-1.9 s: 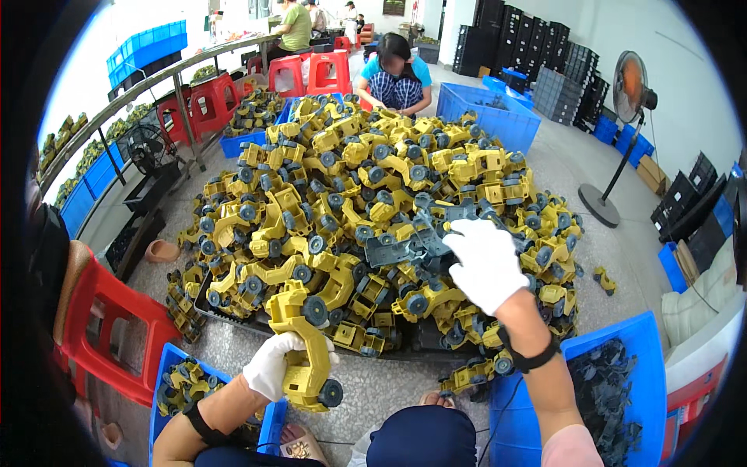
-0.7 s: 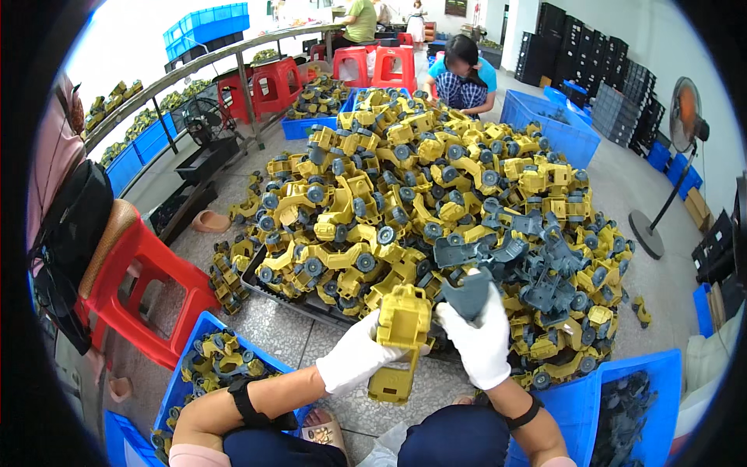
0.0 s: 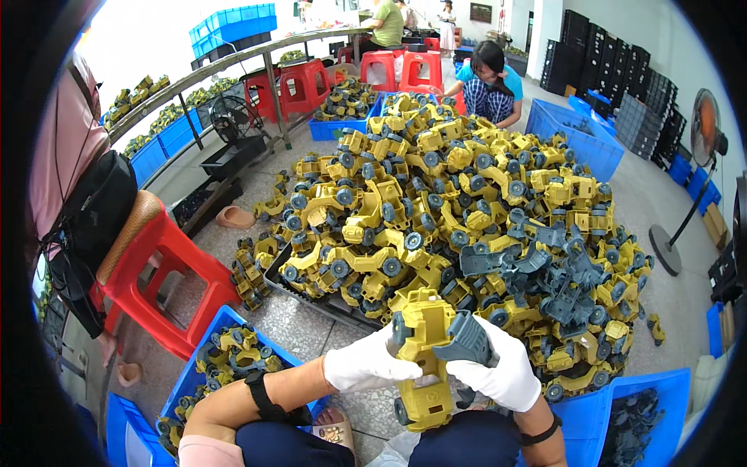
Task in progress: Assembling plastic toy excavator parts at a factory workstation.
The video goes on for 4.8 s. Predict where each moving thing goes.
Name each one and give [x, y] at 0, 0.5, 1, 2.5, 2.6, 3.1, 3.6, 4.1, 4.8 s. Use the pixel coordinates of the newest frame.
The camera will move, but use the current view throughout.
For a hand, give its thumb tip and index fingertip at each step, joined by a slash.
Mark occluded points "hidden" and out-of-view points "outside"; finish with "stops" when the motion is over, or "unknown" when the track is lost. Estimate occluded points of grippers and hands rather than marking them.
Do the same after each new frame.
yellow toy truck chassis with wheels: [424, 360] [417, 338] [416, 346] [435, 348] [437, 347] [444, 351] [337, 304] [184, 438] hidden
grey plastic toy body cover: [466, 341] [458, 361] [459, 366] [463, 364] [464, 360] [466, 346] [362, 296] [195, 430] hidden
left hand: [422, 371]/[436, 309] [417, 371]/[423, 304] [414, 374]/[424, 316] [437, 390]/[442, 324] [442, 390]/[442, 320] [445, 381]/[467, 328] [348, 322]/[359, 296] [185, 422]/[183, 419] [262, 348]/[271, 325]
right hand: [447, 368]/[461, 318] [443, 386]/[467, 329] [445, 390]/[469, 333] [442, 392]/[465, 330] [443, 386]/[467, 325] [458, 353]/[471, 301] [442, 324]/[441, 292] [418, 433]/[405, 420] [521, 391]/[517, 386]

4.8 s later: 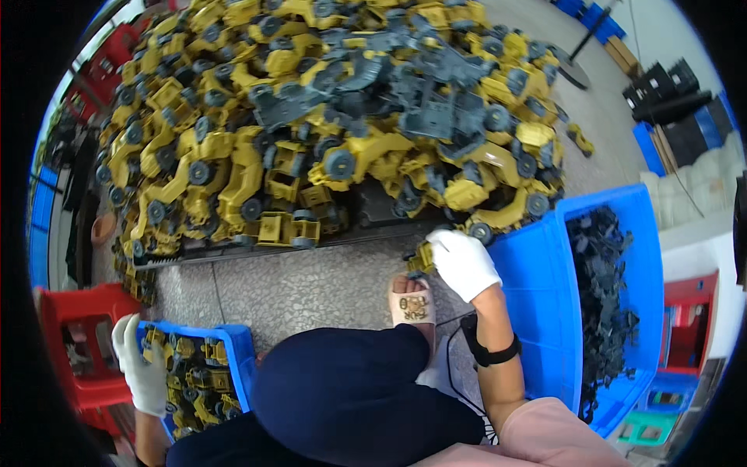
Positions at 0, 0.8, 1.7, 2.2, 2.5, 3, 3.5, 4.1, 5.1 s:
yellow toy truck chassis with wheels: [425, 257] [382, 278] [233, 292] [242, 283] [243, 284] [246, 279] [209, 266] [243, 265] [255, 248]
grey plastic toy body cover: [356, 76] [356, 76] [356, 76] [356, 76] [357, 83] [327, 24] [309, 109] [300, 254] [290, 263]
left hand: [151, 348]/[138, 321] [311, 303]/[315, 298] [241, 300]/[250, 267] [246, 296]/[255, 266] [249, 294]/[258, 262] [250, 292]/[258, 257] [221, 284]/[237, 234] [268, 287]/[262, 235] [265, 244]/[265, 224]
right hand: [433, 250]/[426, 244] [371, 294]/[384, 262] [317, 251]/[314, 236] [382, 80]/[365, 69] [382, 70]/[368, 68] [337, 49]/[343, 51] [297, 233]/[296, 215] [285, 300]/[286, 210] [275, 312]/[267, 215]

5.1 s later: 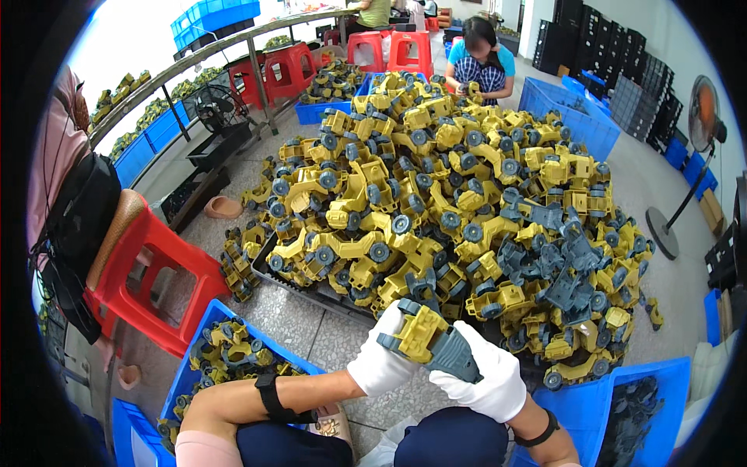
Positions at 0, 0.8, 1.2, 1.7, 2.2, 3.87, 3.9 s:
yellow toy truck chassis with wheels: [418, 333] [423, 319] [356, 302] [177, 370] hidden hidden hidden
grey plastic toy body cover: [453, 355] [448, 313] [387, 292] [186, 365] hidden hidden hidden
yellow toy truck chassis with wheels: [238, 274] [238, 274] [238, 274] [238, 274] [238, 274] [238, 274] [259, 280]
left hand: [428, 334]/[432, 321] [443, 361]/[455, 327] [368, 335]/[385, 293] [181, 387]/[167, 369] [177, 388]/[167, 376] [234, 276]/[232, 276] [259, 273]/[255, 273]
right hand: [431, 380]/[459, 323] [443, 303]/[447, 261] [433, 302]/[431, 267] [398, 404]/[391, 397] [383, 406]/[373, 401] [380, 367]/[373, 367] [387, 368]/[381, 367]

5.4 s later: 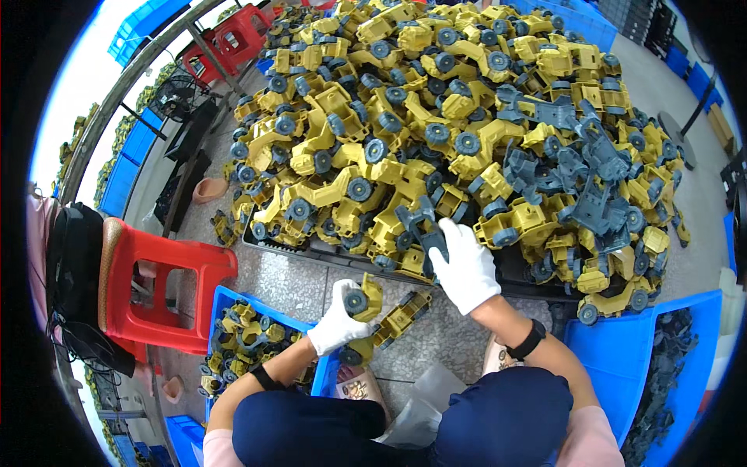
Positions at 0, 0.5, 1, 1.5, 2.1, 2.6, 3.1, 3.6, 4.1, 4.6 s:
yellow toy truck chassis with wheels: [363, 318] [303, 317] [325, 301] [358, 319] [354, 299] [353, 295] [358, 296] [365, 302] [371, 300] [376, 293]
grey plastic toy body cover: [425, 231] [427, 289] [378, 285] [399, 297] [399, 307] [398, 306] [399, 309] [402, 317] [405, 314] [393, 286]
left hand: [371, 326]/[361, 292] [328, 316]/[368, 285] [359, 325]/[372, 279] [373, 350]/[391, 284] [385, 336]/[385, 267] [386, 329]/[378, 273] [388, 326]/[380, 276] [396, 324]/[389, 286] [404, 329]/[397, 279] [407, 339]/[420, 304]
right hand: [437, 251]/[446, 223] [432, 274]/[429, 253] [412, 333]/[395, 300] [403, 315]/[411, 263] [404, 336]/[411, 289] [401, 330]/[405, 279] [404, 330]/[406, 279] [410, 336]/[405, 286] [407, 334]/[403, 282] [398, 293]/[388, 236]

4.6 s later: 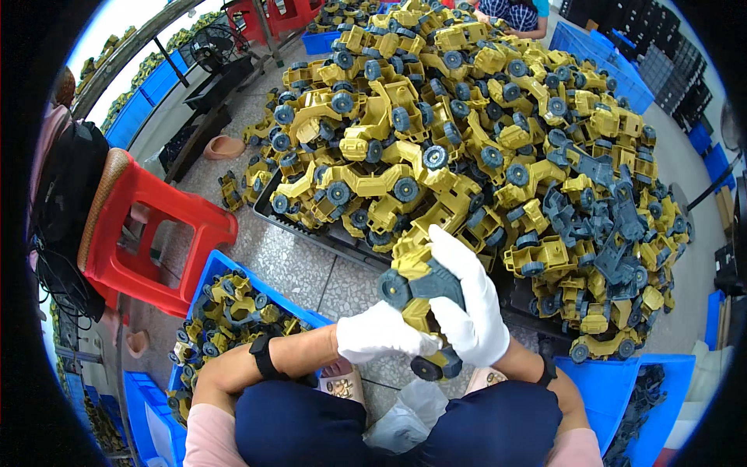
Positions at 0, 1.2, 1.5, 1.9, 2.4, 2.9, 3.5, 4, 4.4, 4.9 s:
yellow toy truck chassis with wheels: hidden [389, 326] [394, 327] [419, 336] [420, 355] [396, 330] [415, 302] [504, 217] [490, 241] [475, 258]
grey plastic toy body cover: [559, 210] [559, 210] [559, 210] [559, 210] [559, 210] [559, 210] [569, 189] [553, 201] [533, 242] [525, 300]
left hand: [432, 347]/[448, 315] [247, 339]/[222, 307] [351, 338]/[357, 317] [383, 360]/[391, 318] [382, 292]/[401, 263] [400, 353]/[420, 333] [422, 323]/[437, 301] [521, 239]/[527, 205] [504, 265]/[512, 228] [478, 302]/[500, 254]
right hand: [438, 301]/[444, 243] [421, 329]/[413, 323] [418, 319]/[403, 302] [439, 362]/[418, 350] [450, 349]/[432, 360] [517, 280]/[517, 260] [591, 197]/[597, 187] [583, 218]/[585, 217] [535, 279]/[567, 219] [500, 327]/[544, 270]

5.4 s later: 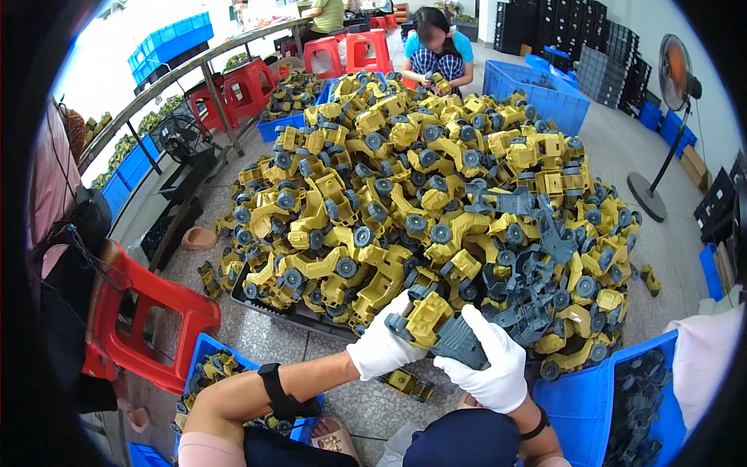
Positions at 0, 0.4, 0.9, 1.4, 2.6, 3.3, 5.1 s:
yellow toy truck chassis with wheels: [425, 320] [426, 320] [433, 327] [410, 315] hidden hidden hidden
grey plastic toy body cover: [460, 342] [459, 348] [458, 343] [439, 301] hidden hidden hidden
yellow toy truck chassis with wheels: [407, 383] [407, 383] [407, 383] [407, 383] [396, 375] [400, 361] [374, 329]
grey plastic toy body cover: [514, 318] [514, 318] [514, 318] [514, 318] [514, 318] [514, 318] [456, 274]
left hand: [437, 343]/[438, 305] [437, 339]/[438, 306] [447, 366]/[458, 325] [431, 361]/[448, 320] [257, 381]/[249, 363] [411, 378]/[426, 351] [389, 324]/[407, 317]
right hand: [438, 364]/[468, 308] [434, 369]/[468, 312] [437, 364]/[470, 311] [437, 305]/[442, 258] [416, 405]/[414, 365] [418, 391]/[386, 380] [465, 265]/[451, 266]

